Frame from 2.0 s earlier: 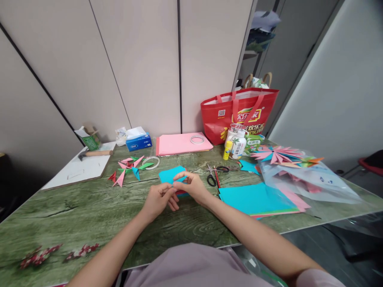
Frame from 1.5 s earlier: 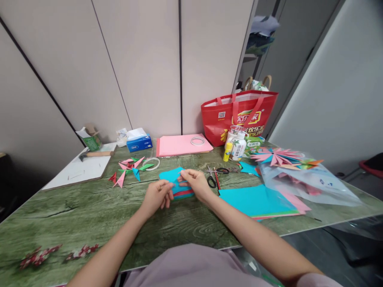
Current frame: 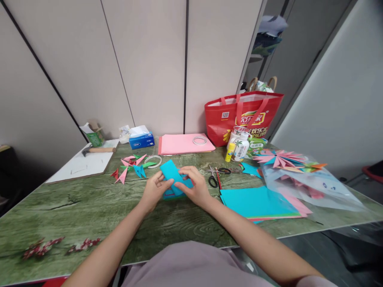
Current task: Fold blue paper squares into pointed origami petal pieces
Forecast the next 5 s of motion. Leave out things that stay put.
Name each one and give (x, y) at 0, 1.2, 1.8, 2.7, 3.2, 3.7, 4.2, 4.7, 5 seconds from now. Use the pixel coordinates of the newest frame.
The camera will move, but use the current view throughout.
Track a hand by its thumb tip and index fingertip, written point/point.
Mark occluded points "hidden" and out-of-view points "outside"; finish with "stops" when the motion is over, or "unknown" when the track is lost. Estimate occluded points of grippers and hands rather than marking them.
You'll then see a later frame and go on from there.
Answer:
blue paper square: (174, 175) (172, 180) (169, 178) (169, 169) (166, 169) (165, 169) (169, 172) (171, 174) (169, 176)
left hand: (175, 180)/(174, 171) (168, 176)/(167, 171) (163, 172)/(161, 169) (167, 174)/(160, 167) (165, 173)/(158, 172) (164, 174)/(157, 178) (169, 176)/(162, 174) (167, 175)/(161, 166) (166, 174)/(164, 172)
right hand: (178, 183)/(178, 176) (177, 182)/(177, 183) (176, 184)/(177, 180) (188, 175)/(184, 175) (187, 176)/(184, 169) (182, 179)/(181, 172) (175, 188)/(175, 170) (179, 178)/(177, 173) (177, 178)/(176, 173)

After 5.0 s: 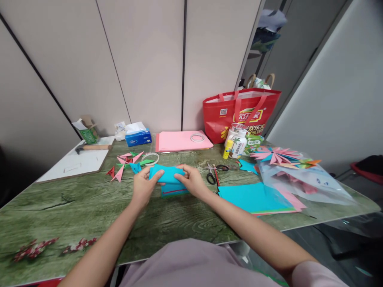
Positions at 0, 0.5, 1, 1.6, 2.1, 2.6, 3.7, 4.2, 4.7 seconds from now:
blue paper square: (168, 174) (169, 178) (171, 179) (171, 179) (171, 179) (171, 179) (174, 177) (174, 178) (175, 181)
left hand: (164, 172)/(162, 170) (167, 175)/(165, 169) (165, 174)/(163, 168) (164, 174)/(162, 165) (165, 174)/(162, 166) (165, 175)/(162, 167) (171, 177)/(170, 177) (170, 178)/(168, 179) (174, 185)/(175, 165)
right hand: (175, 176)/(175, 171) (172, 179)/(171, 175) (175, 180)/(172, 174) (175, 180)/(173, 173) (175, 180)/(173, 173) (175, 180)/(172, 173) (181, 172)/(179, 173) (180, 173)/(179, 173) (178, 177)/(177, 179)

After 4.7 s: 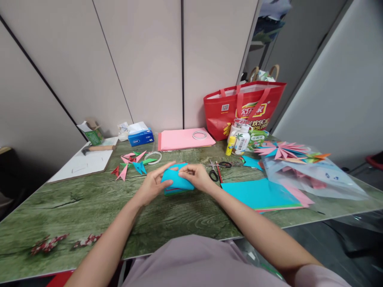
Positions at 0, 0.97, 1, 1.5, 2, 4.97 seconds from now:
blue paper square: (177, 178) (177, 171) (177, 171) (177, 170) (177, 170) (172, 172)
left hand: (175, 182)/(175, 162) (170, 175)/(171, 162) (170, 175)/(171, 162) (171, 175)/(170, 162) (170, 175)/(169, 161) (169, 174)/(166, 161)
right hand: (179, 174)/(179, 176) (179, 177)/(179, 165) (179, 177)/(180, 166) (179, 177)/(183, 169) (179, 174)/(183, 166) (194, 170)/(191, 172)

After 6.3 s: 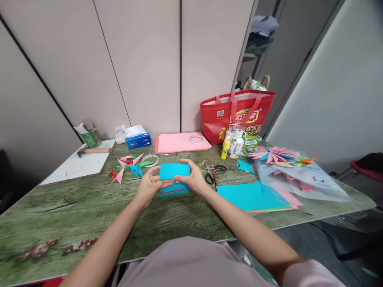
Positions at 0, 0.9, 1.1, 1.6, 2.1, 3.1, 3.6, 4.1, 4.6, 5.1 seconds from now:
blue paper square: (174, 172) (172, 172) (170, 172) (167, 175) (171, 177) stops
left hand: (169, 181)/(165, 168) (168, 176)/(165, 175) (167, 175)/(164, 175) (170, 177)/(165, 168) (169, 179)/(166, 180) (158, 167)/(162, 160) (165, 174)/(166, 175) (167, 176)/(163, 176) (167, 175)/(167, 173) (167, 175)/(167, 173)
right hand: (176, 177)/(180, 161) (186, 161)/(181, 162) (178, 169)/(173, 169) (172, 181)/(170, 170) (179, 173)/(177, 170) (178, 174)/(177, 172) (176, 177)/(175, 175) (175, 177)/(177, 161) (176, 175)/(175, 171) (176, 175)/(174, 171)

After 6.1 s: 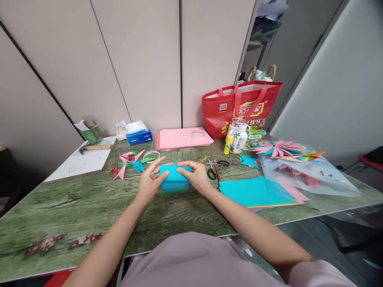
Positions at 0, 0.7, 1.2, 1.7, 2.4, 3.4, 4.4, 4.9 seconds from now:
left hand: (169, 173)/(166, 157) (170, 173)/(170, 164) (169, 173)/(165, 157) (169, 173)/(169, 165) (171, 177)/(172, 172) (168, 173)/(169, 168) (164, 170)/(164, 165) (163, 170)/(163, 164)
right hand: (179, 170)/(177, 166) (178, 171)/(178, 167) (178, 171)/(179, 168) (177, 172)/(177, 169) (176, 174)/(176, 172) (174, 180)/(174, 172) (177, 176)/(177, 171) (178, 176)/(180, 171)

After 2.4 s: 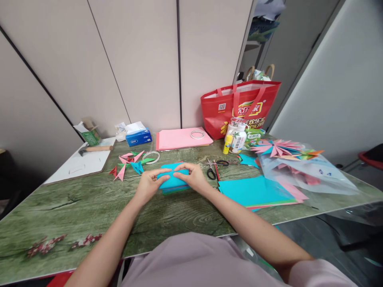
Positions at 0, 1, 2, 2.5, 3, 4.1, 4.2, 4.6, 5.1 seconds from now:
blue paper square: (171, 178) (172, 173) (170, 171) (169, 170) (172, 173) (166, 168) (166, 171) (173, 180) (173, 175)
left hand: (170, 177)/(172, 172) (168, 174)/(168, 169) (163, 171)/(163, 166) (163, 170)/(162, 165) (166, 173)/(168, 168) (160, 169)/(160, 163) (162, 170)/(162, 165) (172, 180)/(173, 174) (177, 183)/(173, 174)
right hand: (175, 174)/(175, 172) (173, 181)/(174, 172) (176, 177)/(176, 172) (177, 176)/(179, 172) (175, 183)/(174, 171) (183, 167)/(186, 162) (185, 163)/(187, 160) (176, 177)/(174, 175) (178, 171)/(177, 169)

